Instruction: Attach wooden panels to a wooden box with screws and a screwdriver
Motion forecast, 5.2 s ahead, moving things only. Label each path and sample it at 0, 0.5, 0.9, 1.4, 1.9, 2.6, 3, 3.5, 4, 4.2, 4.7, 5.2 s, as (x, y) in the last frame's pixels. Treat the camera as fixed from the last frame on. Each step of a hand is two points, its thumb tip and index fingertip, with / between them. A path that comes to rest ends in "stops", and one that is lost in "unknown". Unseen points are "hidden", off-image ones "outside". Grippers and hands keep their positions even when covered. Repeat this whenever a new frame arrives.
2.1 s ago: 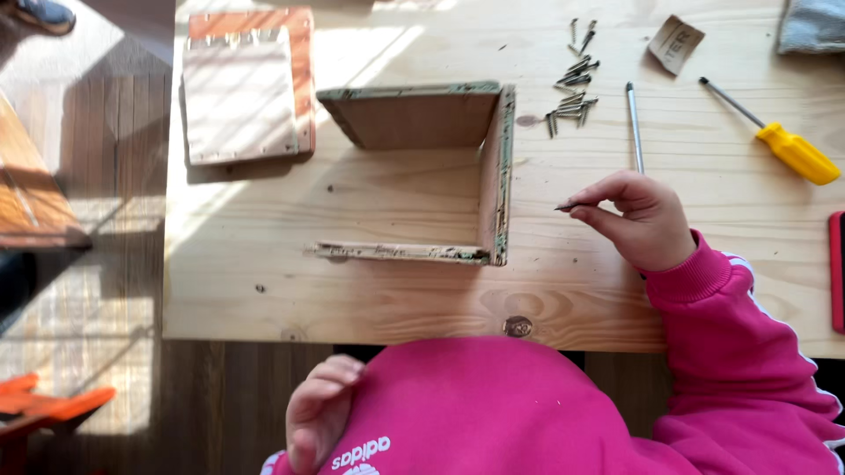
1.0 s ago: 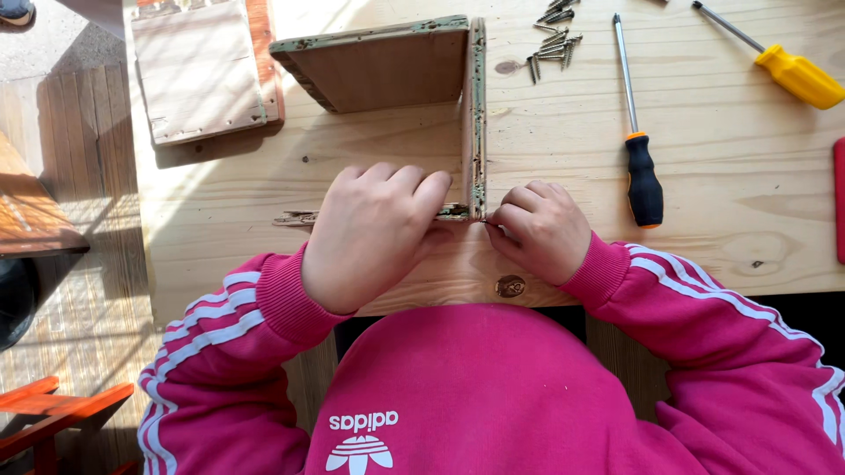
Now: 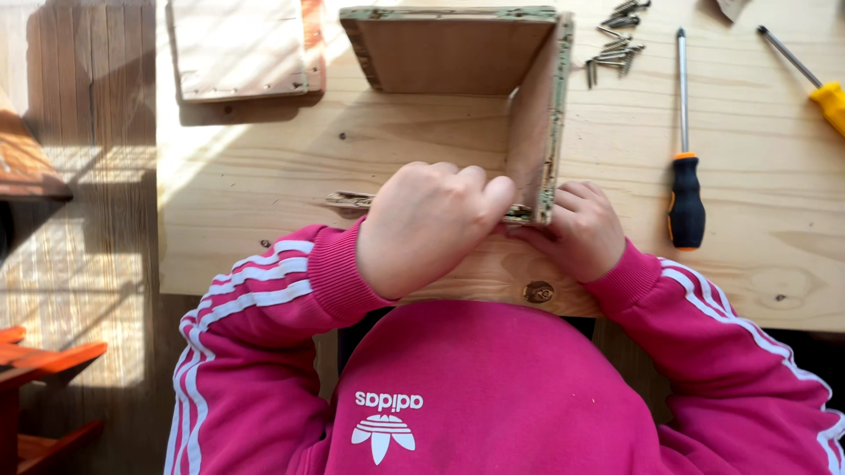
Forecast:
black and orange screwdriver: (685, 158) (685, 158) (685, 158) (779, 179) (729, 265) (655, 271) (657, 267) (656, 257) stops
right hand: (508, 228)/(539, 224) (532, 218)/(529, 223) (662, 210)/(746, 162) (797, 226)/(819, 227) (803, 297)/(803, 281) (741, 272)/(750, 283) (739, 290)/(759, 286) (768, 268)/(733, 260) (750, 284)/(770, 259) (777, 288)/(748, 266) (736, 284)/(767, 263) (774, 280)/(746, 271)

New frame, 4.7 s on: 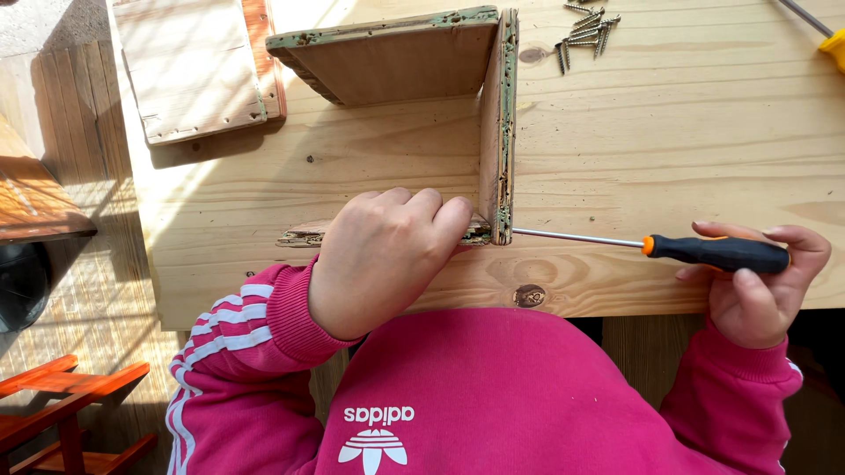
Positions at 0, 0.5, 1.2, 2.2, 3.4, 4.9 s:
three-sided wooden box: (420, 124) (421, 121) (418, 137) (437, 172) (371, 209) (387, 233)
pale plywood panel: (189, 66) (189, 66) (189, 66) (186, 55) outside (557, 93)
black and orange screwdriver: (652, 245) (653, 246) (743, 169) (708, 134) stops
left hand: (437, 220)/(434, 233) (437, 218)/(436, 233) (448, 230)/(437, 242) (214, 105)/(126, 14) (37, 38)/outside (409, 155)/(369, 61)
right hand: (742, 270)/(775, 245) (781, 266)/(753, 253) (764, 241)/(815, 221) (728, 219)/(767, 200) (414, 317)/(422, 277) (550, 163)/(609, 198)

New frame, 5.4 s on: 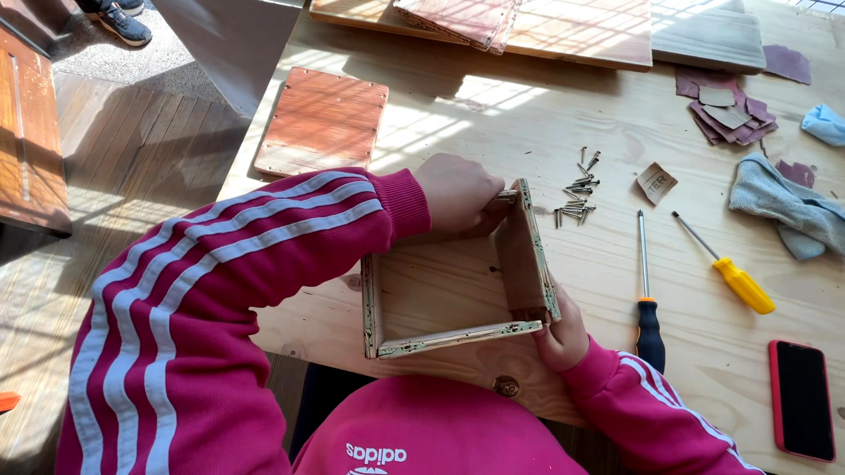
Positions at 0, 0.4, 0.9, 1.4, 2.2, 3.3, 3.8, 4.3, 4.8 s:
pale plywood panel: (528, 257) (529, 255) (527, 266) (531, 264) (518, 280) (522, 287) (529, 287) (525, 287) (513, 286)
left hand: (486, 220)/(484, 201) (499, 208)/(506, 197) (506, 207)/(559, 175) (508, 215)/(536, 205) (510, 219)/(540, 203) (507, 210)/(535, 198) (502, 209)/(528, 200) (506, 218)/(538, 196) (544, 236)/(554, 227)
right hand: (534, 325)/(533, 267) (534, 321)/(523, 295) (527, 331)/(537, 272) (514, 335)/(520, 303) (550, 227)/(514, 203) (544, 262)/(532, 240) (519, 272)/(512, 249) (509, 274)/(509, 249) (535, 219)/(545, 189)

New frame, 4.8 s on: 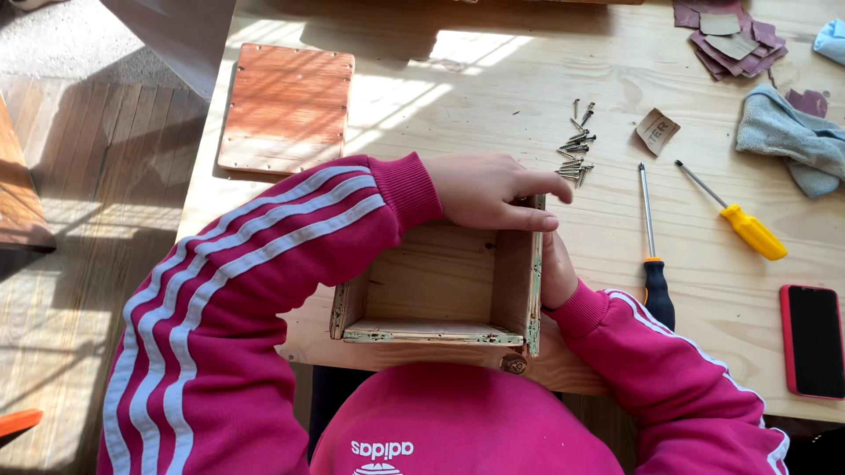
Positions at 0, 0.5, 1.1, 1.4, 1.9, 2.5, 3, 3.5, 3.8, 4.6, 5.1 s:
three-sided wooden box: (425, 280) (427, 283) (427, 283) (433, 278) (461, 277) (425, 284) (432, 288) (420, 286) (422, 282) (439, 271) (458, 274)
pale plywood panel: (522, 274) (526, 282) (527, 279) (530, 279) (545, 279) (523, 273) (522, 273) (518, 279) (522, 280) (532, 271) (545, 278)
black and orange screwdriver: (652, 260) (652, 260) (652, 260) (652, 260) (652, 260) (652, 260) (652, 260) (652, 260) (652, 260) (765, 246) (660, 226)
metal screw: hidden hidden (592, 142) (608, 145) (533, 219) hidden hidden hidden hidden (536, 220) (536, 220)
left hand: (554, 223)/(563, 207) (553, 224)/(544, 213) (547, 225)/(539, 215) (552, 226)/(544, 212) (559, 226)/(552, 212) (544, 225)/(541, 207) (555, 223)/(549, 203) (546, 226)/(541, 208) (543, 226)/(540, 209) (548, 223)/(539, 210) (556, 228)/(542, 221)
right hand: (540, 197)/(548, 161) (649, 150)/(660, 130) (603, 149)/(603, 144) (609, 157)/(620, 152) (534, 221)/(539, 222) (517, 229)/(526, 221) (521, 226)/(529, 224) (521, 228)/(535, 234) (551, 208)/(560, 193) (800, 288)/(802, 277) (745, 213)/(750, 210)

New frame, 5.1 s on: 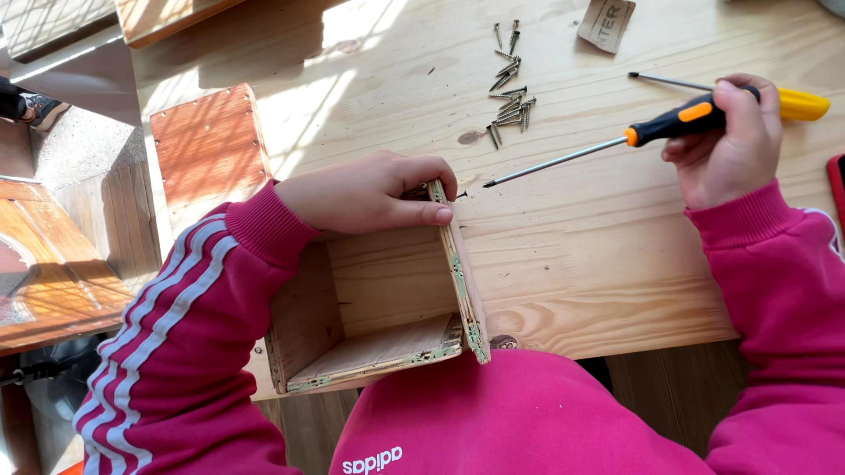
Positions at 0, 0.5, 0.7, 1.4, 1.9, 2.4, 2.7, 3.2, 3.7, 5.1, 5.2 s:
black and orange screwdriver: (634, 136) (610, 148) (610, 151) (616, 160) (615, 159) (610, 157) (604, 150) (606, 148) (603, 151) (609, 145) (608, 152)
right hand: (724, 91)/(733, 84) (692, 109)/(703, 102) (692, 112)/(704, 104) (709, 137)/(716, 112) (710, 138)/(717, 108) (717, 104)/(706, 107) (710, 112)/(679, 105) (703, 98)/(697, 106) (704, 119)/(699, 100) (702, 108)/(697, 102) (704, 102)/(690, 115)

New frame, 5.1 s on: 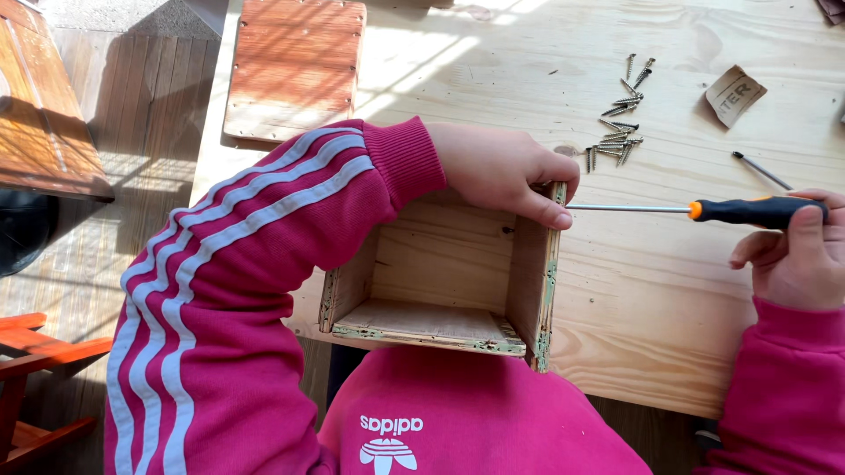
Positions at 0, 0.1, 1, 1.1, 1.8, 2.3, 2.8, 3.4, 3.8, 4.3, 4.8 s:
three-sided wooden box: (422, 277) (424, 277) (449, 271) (449, 271) (445, 272) (446, 271) (446, 271) (445, 274) (433, 274) (431, 278) (442, 279)
pale plywood panel: (536, 277) (538, 279) (553, 278) (553, 278) (552, 280) (554, 279) (552, 278) (552, 280) (545, 279) (542, 281) (550, 282)
black and orange screwdriver: (697, 210) (696, 216) (717, 214) (716, 215) (711, 214) (707, 222) (707, 217) (719, 221) (685, 255) (695, 296) (695, 296)
right hand: (807, 210)/(801, 202) (819, 206)/(787, 211) (791, 214)/(786, 207) (799, 205)/(778, 218) (790, 213)/(793, 209) (797, 208)/(778, 233) (788, 232)/(791, 212) (805, 221)/(802, 218) (728, 240)/(730, 225) (614, 166)/(611, 152) (589, 162)/(593, 150)

